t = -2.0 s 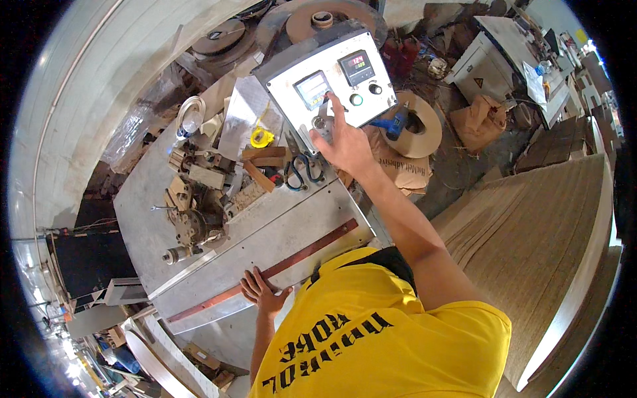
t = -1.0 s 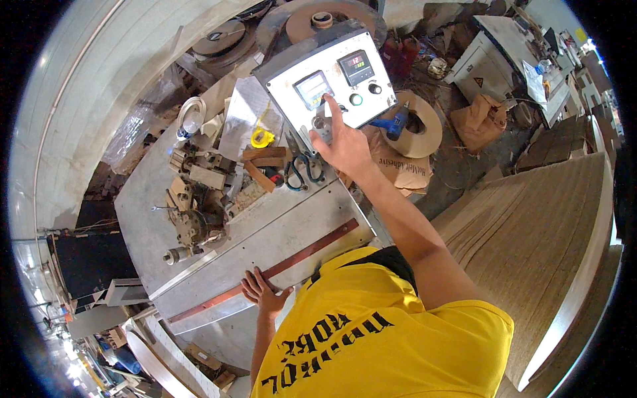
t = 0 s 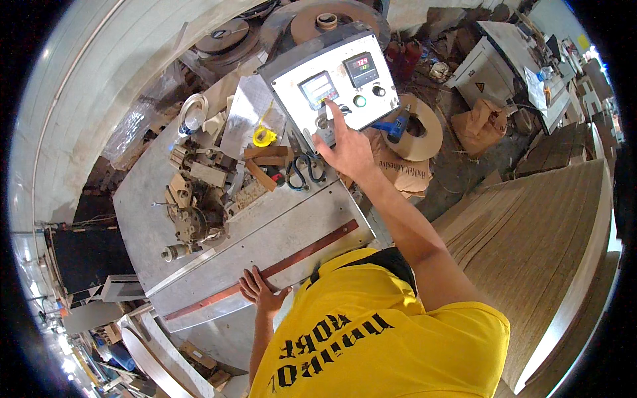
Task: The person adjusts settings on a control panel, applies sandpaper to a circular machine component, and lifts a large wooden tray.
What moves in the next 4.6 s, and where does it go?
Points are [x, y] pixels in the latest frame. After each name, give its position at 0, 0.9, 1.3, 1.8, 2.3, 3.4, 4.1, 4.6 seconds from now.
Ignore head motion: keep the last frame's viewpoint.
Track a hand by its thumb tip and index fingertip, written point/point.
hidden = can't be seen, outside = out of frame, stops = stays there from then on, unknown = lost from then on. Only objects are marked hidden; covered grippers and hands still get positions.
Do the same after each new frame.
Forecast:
right hand: [318, 137]/[335, 101] [319, 137]/[333, 102] [317, 139]/[332, 102] [320, 144]/[334, 109] [308, 248]/[294, 238] [277, 276]/[273, 238] [278, 280]/[276, 239] [282, 279]/[278, 238]

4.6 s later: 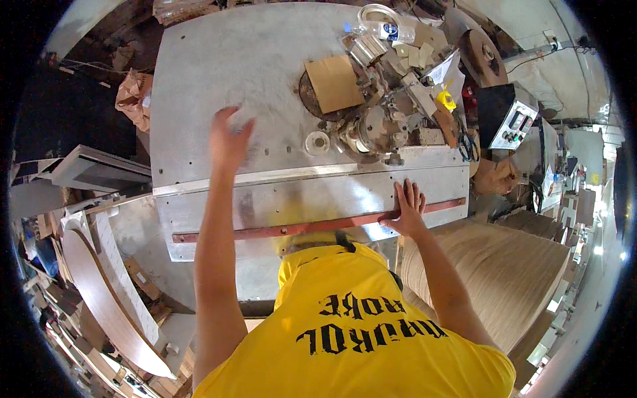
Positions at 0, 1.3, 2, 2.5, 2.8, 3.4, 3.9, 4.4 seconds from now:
square brown cardboard piece: [334, 84] [292, 47] [255, 42] [229, 60] [229, 61] [229, 63] [228, 148] [231, 150]
left hand: [251, 122]/[237, 109] [263, 27]/[259, 30] [222, 44]/[226, 49] [206, 48]/[214, 51] [209, 44]/[212, 45] [205, 47]/[213, 50] [194, 126]/[191, 122] [186, 98]/[162, 94]
right hand: [380, 225]/[399, 184] [380, 231]/[396, 190] [383, 232]/[401, 207] [393, 239]/[414, 195] [395, 240]/[416, 197] [391, 237]/[412, 194] [384, 233]/[405, 194] [351, 224]/[351, 208]

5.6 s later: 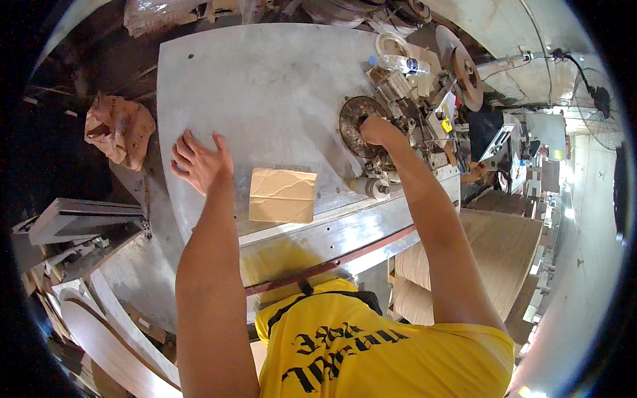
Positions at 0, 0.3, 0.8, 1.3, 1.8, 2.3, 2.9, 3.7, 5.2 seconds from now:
right hand: [369, 139]/[369, 136] [369, 136]/[371, 134] [369, 142]/[373, 143] [370, 139]/[372, 141] [372, 122]/[360, 118] [373, 172]/[377, 175] [406, 203]/[403, 208] [360, 138]/[365, 136] [358, 139]/[362, 139]

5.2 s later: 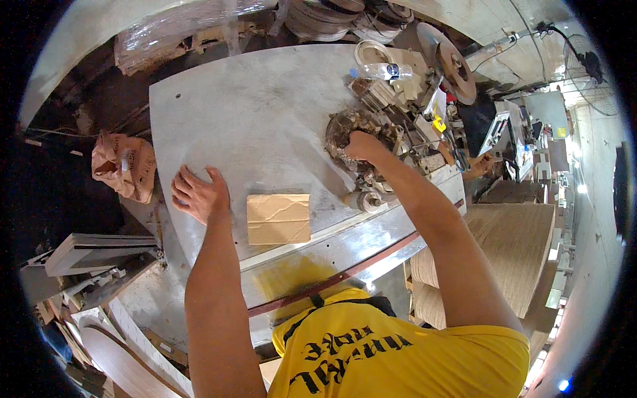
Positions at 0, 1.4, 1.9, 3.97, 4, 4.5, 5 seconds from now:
round metal lid with central hole: [349, 136] [261, 73] [237, 94] stops
left hand: [208, 170]/[182, 167] [205, 169]/[179, 169] [196, 176]/[171, 174] [192, 173]/[174, 170] stops
right hand: [351, 153]/[356, 152] [260, 66]/[266, 76] [327, 31]/[337, 31] [428, 234]/[426, 238] [427, 234]/[425, 238] [404, 241]/[403, 240] [407, 221]/[408, 219]

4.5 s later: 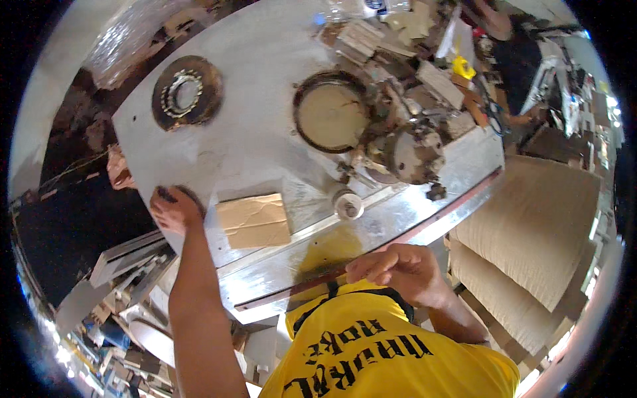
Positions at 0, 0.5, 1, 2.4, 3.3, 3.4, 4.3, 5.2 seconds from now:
large dark-handled scissors: [493, 111] [493, 111] [493, 111] [488, 106] [511, 65] [483, 51] [334, 99] [332, 100]
right hand: [376, 279]/[375, 278] [378, 258]/[379, 258] [364, 263]/[376, 258] [494, 124]/[503, 113] [519, 93]/[520, 60] [501, 81]/[496, 38] [358, 92]/[346, 80] [347, 90]/[346, 85]

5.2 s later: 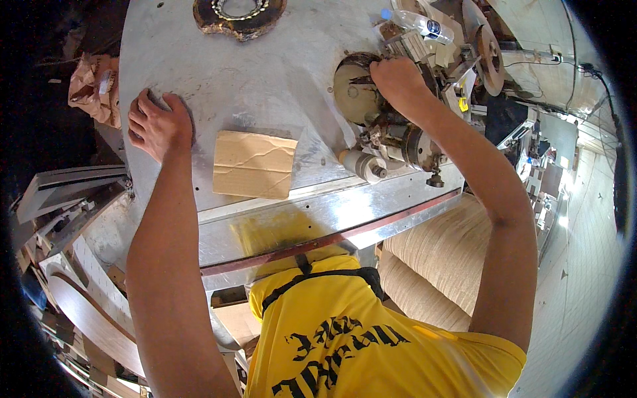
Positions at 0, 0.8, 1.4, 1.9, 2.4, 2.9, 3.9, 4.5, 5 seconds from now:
large dark-handled scissors: [366, 80] [397, 78] [475, 110] [550, 152] [531, 86] outside outside outside outside
right hand: [384, 77]/[384, 74] [414, 81]/[411, 68] [503, 136]/[508, 112] [564, 200]/[578, 164] [554, 128]/[565, 103] outside outside outside outside

